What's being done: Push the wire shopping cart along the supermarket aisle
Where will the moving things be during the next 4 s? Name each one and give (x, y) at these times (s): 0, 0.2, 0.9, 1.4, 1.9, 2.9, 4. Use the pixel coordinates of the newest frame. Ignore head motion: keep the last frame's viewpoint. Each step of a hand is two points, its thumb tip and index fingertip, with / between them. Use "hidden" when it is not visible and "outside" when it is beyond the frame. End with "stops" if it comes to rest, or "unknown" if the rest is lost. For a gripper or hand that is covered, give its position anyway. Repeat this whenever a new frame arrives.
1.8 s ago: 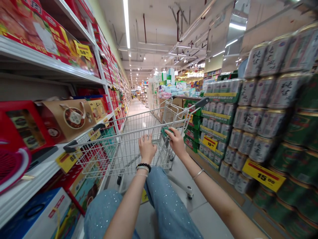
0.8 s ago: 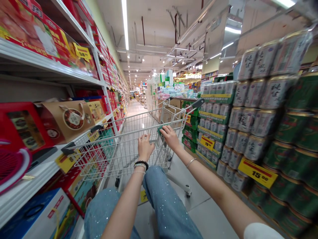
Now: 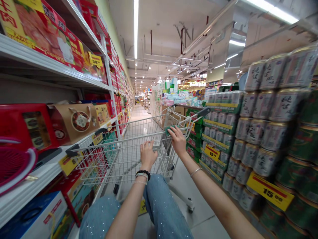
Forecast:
wire shopping cart: (139, 148) (140, 147) (142, 147) (140, 145) (142, 146) (146, 149) (151, 146)
green cleaning cloth: (169, 131) (162, 132) (160, 133) (158, 132) (166, 132) (173, 132) (176, 130)
left hand: (154, 150)/(153, 141) (154, 151)/(154, 141) (149, 151)/(153, 142) (140, 145)/(140, 136) (140, 145)/(141, 136) (123, 153)/(124, 144) (137, 151)/(136, 141)
right hand: (173, 138)/(165, 132) (163, 137)/(156, 130) (164, 139)/(155, 133) (158, 140)/(151, 131) (169, 139)/(162, 131) (177, 133)/(172, 129) (179, 136)/(174, 128)

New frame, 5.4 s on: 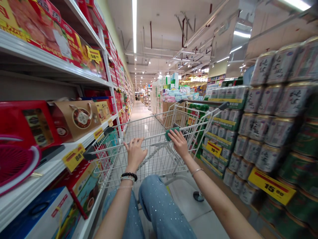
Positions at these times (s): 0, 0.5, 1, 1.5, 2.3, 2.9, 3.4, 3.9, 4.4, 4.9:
wire shopping cart: (153, 146) (152, 147) (153, 146) (156, 147) (161, 146) (162, 145) (162, 145) (162, 145) (164, 142) (162, 141)
green cleaning cloth: (172, 134) (158, 135) (180, 127) (155, 136) (146, 142) (144, 140) (173, 131) (147, 140) (154, 138) (153, 139)
left hand: (144, 149)/(145, 139) (144, 149)/(145, 139) (135, 151)/(134, 141) (125, 153)/(126, 143) (128, 155)/(129, 144) (132, 155)/(133, 144) (116, 158)/(116, 148) stops
right hand: (177, 141)/(168, 134) (162, 144)/(154, 134) (179, 135)/(176, 125) (161, 144)/(151, 136) (151, 150)/(141, 142) (147, 149)/(138, 140) (176, 135)/(171, 127) (153, 148)/(143, 139) (154, 148)/(149, 137) (155, 148)/(147, 139)

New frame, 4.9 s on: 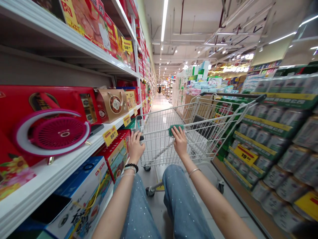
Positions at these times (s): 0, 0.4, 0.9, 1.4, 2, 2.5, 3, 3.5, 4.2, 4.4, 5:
wire shopping cart: (185, 133) (186, 133) (185, 132) (183, 132) (184, 131) (180, 132) (177, 129) (172, 127) (171, 124) (172, 123) (176, 124)
green cleaning cloth: (175, 129) (147, 134) (153, 133) (194, 123) (154, 134) (177, 129) (170, 138) (168, 142) (186, 139) (192, 135) (193, 133)
left hand: (142, 143)/(142, 134) (140, 143)/(142, 134) (137, 145)/(140, 135) (142, 144)/(141, 135) (148, 144)/(148, 135) (158, 151)/(159, 139) (157, 147)/(160, 134) (157, 144)/(164, 132) (165, 133)/(164, 130) (169, 133)/(168, 131) (186, 135)/(187, 134)
right hand: (177, 139)/(170, 129) (149, 141)/(141, 134) (157, 140)/(147, 133) (195, 131)/(191, 119) (160, 143)/(150, 133) (180, 138)/(175, 125) (174, 147)/(169, 135) (175, 149)/(168, 138) (189, 141)/(189, 133) (191, 136)/(194, 132) (194, 139)/(190, 129)

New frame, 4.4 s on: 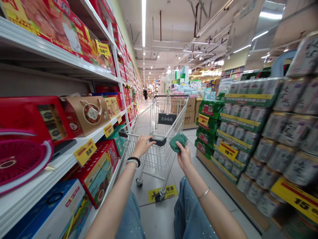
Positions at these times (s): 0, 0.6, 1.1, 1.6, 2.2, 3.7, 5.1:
wire shopping cart: (157, 131) (162, 132) (161, 133) (161, 135) (161, 138) (154, 140) (150, 140)
green cleaning cloth: (178, 142) (179, 139) (179, 140) (189, 150) (187, 149) (159, 146) (142, 151)
left hand: (155, 142)/(154, 140) (172, 142)/(173, 141) (162, 140)/(165, 140) (164, 143)/(167, 142) (166, 146)/(169, 143) (137, 166)/(136, 149) (134, 161)/(135, 151)
right hand: (178, 143)/(181, 138) (181, 145)/(176, 136) (180, 147)/(173, 138) (190, 157)/(179, 151) (192, 159)/(181, 148) (161, 154)/(154, 144) (148, 158)/(136, 150)

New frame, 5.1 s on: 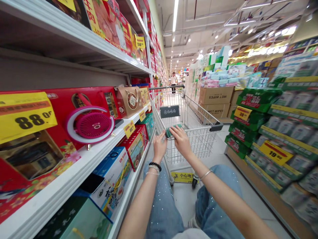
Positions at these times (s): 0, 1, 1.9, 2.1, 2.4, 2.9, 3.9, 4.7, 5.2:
wire shopping cart: (181, 122) (183, 121) (183, 118) (182, 118) (181, 117) (177, 118) stops
green cleaning cloth: (172, 131) (187, 137) (193, 133) (191, 132) (187, 132) (181, 133) (179, 153) (177, 155) (172, 155)
left hand: (165, 138)/(166, 131) (174, 144)/(164, 135) (178, 140)/(164, 135) (176, 139)/(163, 133) (172, 137)/(160, 131) (167, 137)/(155, 130) (176, 154)/(171, 151) (174, 149)/(172, 149) (169, 148)/(165, 150)
right hand: (177, 138)/(168, 129) (193, 142)/(185, 135) (197, 131)/(192, 132) (195, 130)/(190, 131) (191, 130)/(186, 130) (184, 131)/(179, 132) (181, 153)/(179, 151) (179, 155)/(179, 152) (182, 159)/(186, 151)

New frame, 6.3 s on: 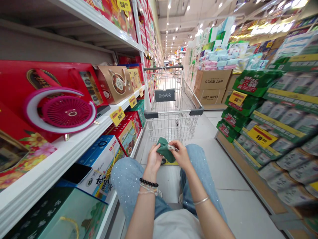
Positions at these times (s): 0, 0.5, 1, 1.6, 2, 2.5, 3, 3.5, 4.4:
green cleaning cloth: (166, 150) (168, 153) (169, 154) (168, 148) (171, 148) (164, 138) (171, 129) (162, 120) (162, 119)
left hand: (161, 143)/(160, 143) (164, 143)/(162, 145) (168, 148)/(168, 149) (166, 149)/(164, 145) (163, 146)/(163, 140) (165, 141)/(157, 133) (156, 135)/(151, 127) (152, 122)/(156, 111) (149, 124)/(154, 113)
right hand: (169, 148)/(169, 146) (167, 145)/(168, 141) (170, 144)/(171, 144) (171, 148)/(170, 144) (177, 149)/(177, 151) (171, 149)/(160, 147) (169, 129)/(169, 125) (164, 125)/(157, 120) (167, 124)/(161, 119)

